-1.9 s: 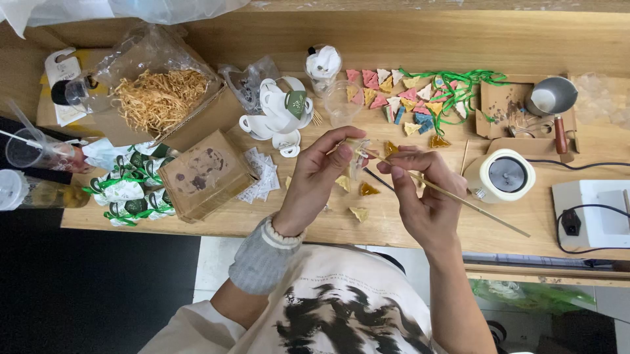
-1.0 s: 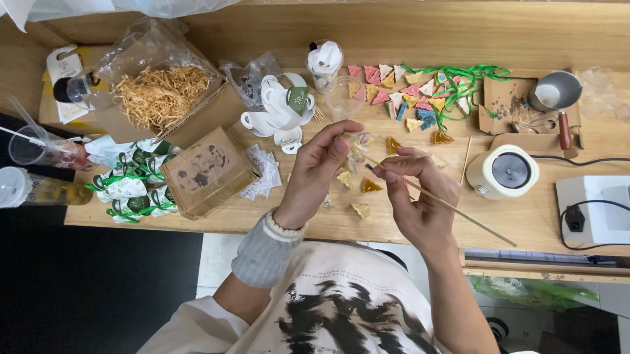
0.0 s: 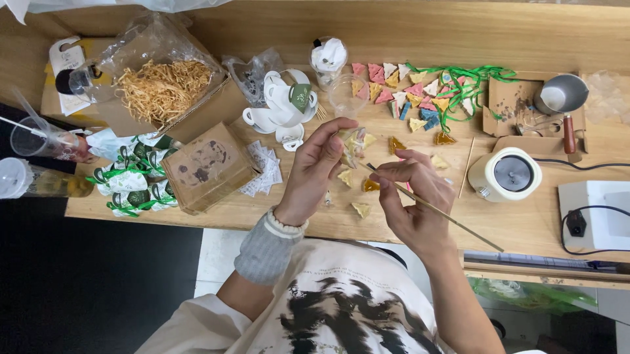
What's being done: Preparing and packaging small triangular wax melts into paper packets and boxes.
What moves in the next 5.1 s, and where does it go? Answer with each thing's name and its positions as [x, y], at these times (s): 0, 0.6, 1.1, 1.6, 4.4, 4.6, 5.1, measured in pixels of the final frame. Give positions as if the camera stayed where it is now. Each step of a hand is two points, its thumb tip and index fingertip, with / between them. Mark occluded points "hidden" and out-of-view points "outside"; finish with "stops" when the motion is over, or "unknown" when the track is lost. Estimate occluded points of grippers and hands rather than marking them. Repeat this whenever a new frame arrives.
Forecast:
pale yellow triangular wax melt: [352, 145] [279, 169] [231, 195] [242, 178] [340, 182] [304, 192] [301, 213]
long wooden skewer: [429, 206] [411, 94] [383, 93] [422, 209] [397, 175] stops
small clear plastic cup: [348, 95] [348, 95] [344, 111] [381, 210] [404, 200] stops
left hand: [339, 138]/[355, 125] [260, 169]/[279, 152] [210, 196]/[229, 178] [222, 172]/[246, 161] [322, 176]/[343, 163] [285, 190]/[305, 176] [280, 212]/[301, 194]
right hand: [384, 175]/[388, 178] [393, 112]/[389, 117] [377, 114]/[381, 105] [416, 223]/[421, 218] [427, 337]/[425, 330] [458, 294]/[456, 288] [420, 184]/[424, 183]

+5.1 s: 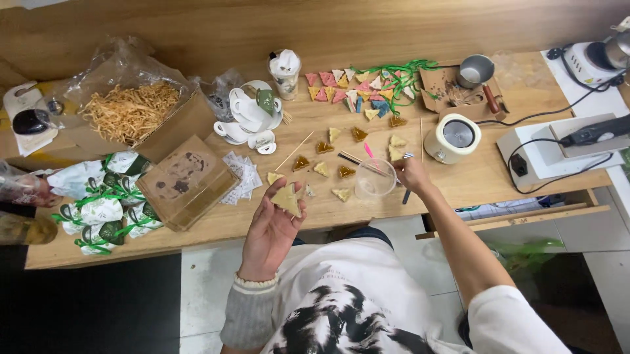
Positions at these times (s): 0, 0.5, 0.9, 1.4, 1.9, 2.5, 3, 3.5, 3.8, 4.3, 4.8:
pale yellow triangular wax melt: [286, 200] [330, 181] [368, 158] [382, 170] [382, 172] [382, 171] [380, 171] [384, 173] [383, 165] [382, 163] [381, 157]
long wooden skewer: [364, 164] [364, 164] [451, 146] [448, 164] [442, 167] [448, 165] [454, 166] [440, 169] [457, 169] [442, 173] [438, 174]
left hand: [265, 200]/[283, 181] [311, 178]/[326, 164] [353, 147]/[368, 143] [370, 156]/[385, 152] [372, 157]/[388, 157] [372, 157]/[388, 156] [371, 156]/[386, 154] [378, 161]/[392, 159] [375, 159]/[386, 149] [374, 157]/[385, 148] [372, 157]/[378, 140]
right hand: [390, 172]/[394, 171] [376, 168]/[378, 166] [434, 148]/[436, 149] [411, 161]/[410, 161] [413, 162]/[413, 164] [415, 161]/[414, 164] [418, 163]/[417, 165] [415, 165]/[416, 166] [422, 166]/[419, 168] [413, 168]/[412, 169] [413, 170]/[411, 171]

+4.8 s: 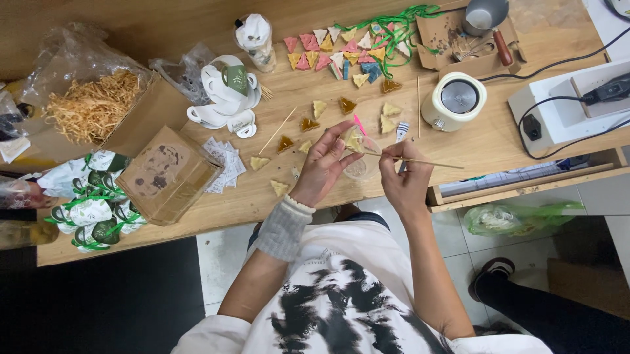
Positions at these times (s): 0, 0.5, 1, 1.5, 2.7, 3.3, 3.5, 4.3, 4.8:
pale yellow triangular wax melt: [353, 141] [349, 151] [350, 153] [351, 154] [349, 149] [349, 149] [349, 148] [351, 147] [363, 151]
long wooden skewer: [411, 160] [426, 154] [411, 153] [414, 154] [416, 158] [410, 159] [408, 160] [439, 148] [398, 171]
left hand: [343, 142]/[350, 122] [350, 164]/[348, 142] [352, 167]/[352, 147] [351, 168]/[351, 148] [350, 165]/[349, 144] [349, 165]/[347, 144] [348, 163]/[347, 142] [349, 160]/[358, 134] [360, 164]/[365, 142]
right hand: [390, 152]/[388, 154] [392, 150]/[391, 151] [384, 148]/[382, 149] [383, 149]/[381, 151] [383, 153]/[379, 155] [379, 156]/[376, 157] [378, 158]/[374, 159] [407, 139]/[404, 139] [401, 147]/[405, 155]

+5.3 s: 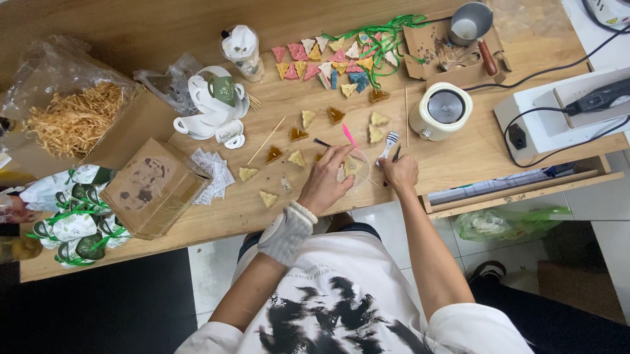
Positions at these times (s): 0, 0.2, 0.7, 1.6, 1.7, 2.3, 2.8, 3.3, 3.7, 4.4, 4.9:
pale yellow triangular wax melt: [351, 165] [351, 165] [352, 166] [359, 171] [361, 170] [357, 173] [263, 164] [245, 197] stops
small fork with striped handle: [387, 148] [387, 151] [394, 147] [401, 175] [430, 166] [385, 182] [407, 165] [404, 181] [413, 182] hidden hidden
left hand: [352, 177]/[351, 146] [352, 176]/[349, 144] [352, 179]/[348, 146] [358, 185]/[354, 144] [358, 184]/[354, 144] [355, 185]/[349, 145] [251, 163]/[264, 170] [233, 186]/[244, 203] [236, 188]/[245, 207] [278, 186]/[270, 196] [268, 195]/[264, 195]
right hand: [381, 158]/[394, 168] [384, 157]/[389, 167] [394, 158]/[394, 166] [426, 166]/[429, 176] [412, 167]/[417, 177] [415, 172]/[417, 183] [429, 171]/[430, 182] [422, 186]/[420, 194] [426, 188]/[422, 195] [399, 167]/[402, 163] [378, 89]/[376, 73]

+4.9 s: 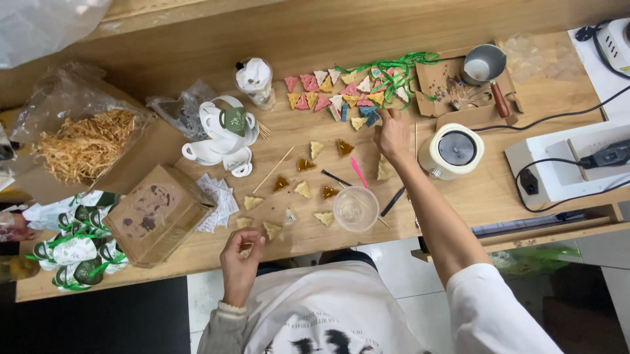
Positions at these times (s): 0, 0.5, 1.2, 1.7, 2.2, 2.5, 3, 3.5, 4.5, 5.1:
blue triangular wax melt: [370, 115] [379, 117] [364, 188] [322, 189] [285, 197] [268, 196] [236, 194] [197, 191] hidden hidden
white printed paper packet: hidden hidden [202, 195] [204, 177] [145, 169] [136, 202] [129, 254] [185, 252] [213, 272] [204, 232]
white printed paper packet: hidden hidden hidden [212, 193] [173, 148] [175, 172] [199, 155] [129, 206] [139, 221] [139, 221]
white printed paper packet: hidden hidden hidden [224, 206] [215, 188] [209, 203] stops
left hand: [263, 236]/[259, 236] [250, 218]/[246, 215] [230, 202]/[220, 196] [179, 169]/[172, 160] [155, 153]/[152, 137] [157, 185]/[165, 160] [114, 226]/[82, 206] [154, 231]/[161, 227] [183, 259]/[209, 234] [194, 249]/[206, 231]
right hand: [379, 129]/[378, 113] [377, 124]/[383, 116] [376, 191]/[377, 187] [337, 186]/[335, 181] [288, 182]/[277, 184] [193, 169]/[196, 126] [209, 135]/[223, 130] [176, 219]/[182, 212] [234, 281]/[237, 282] [251, 270]/[209, 256]

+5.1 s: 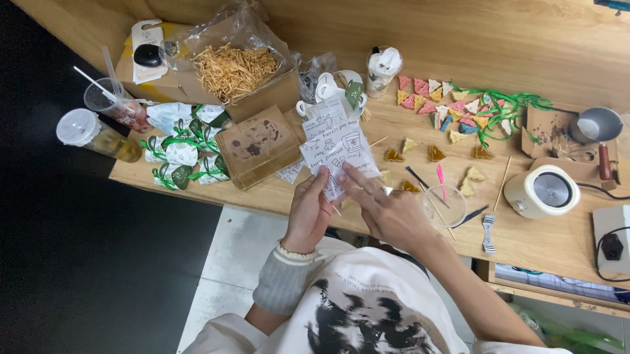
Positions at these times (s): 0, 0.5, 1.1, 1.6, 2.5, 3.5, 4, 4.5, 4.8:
blue triangular wax melt: hidden [387, 201] [371, 181] [375, 178] [375, 203] [362, 200] [363, 194] [350, 194] [355, 201]
white printed paper packet: [342, 159] [328, 155] [345, 159] [354, 161] [365, 186] [357, 189] [360, 188] [352, 190] [355, 194]
left hand: [323, 172]/[335, 163] [313, 169]/[317, 160] [328, 173]/[335, 170] [353, 181]/[353, 167] [329, 186]/[347, 169] [337, 176]/[315, 143] [340, 186]/[345, 165] [338, 187]/[338, 174] [348, 186]/[340, 186]
right hand: [367, 208]/[346, 177] [385, 198]/[379, 180] [368, 194]/[375, 178] [386, 180]/[397, 178] [389, 184]/[382, 185] [383, 182]/[417, 139] [393, 180]/[387, 168] [371, 192]/[372, 181] [368, 194]/[369, 187]

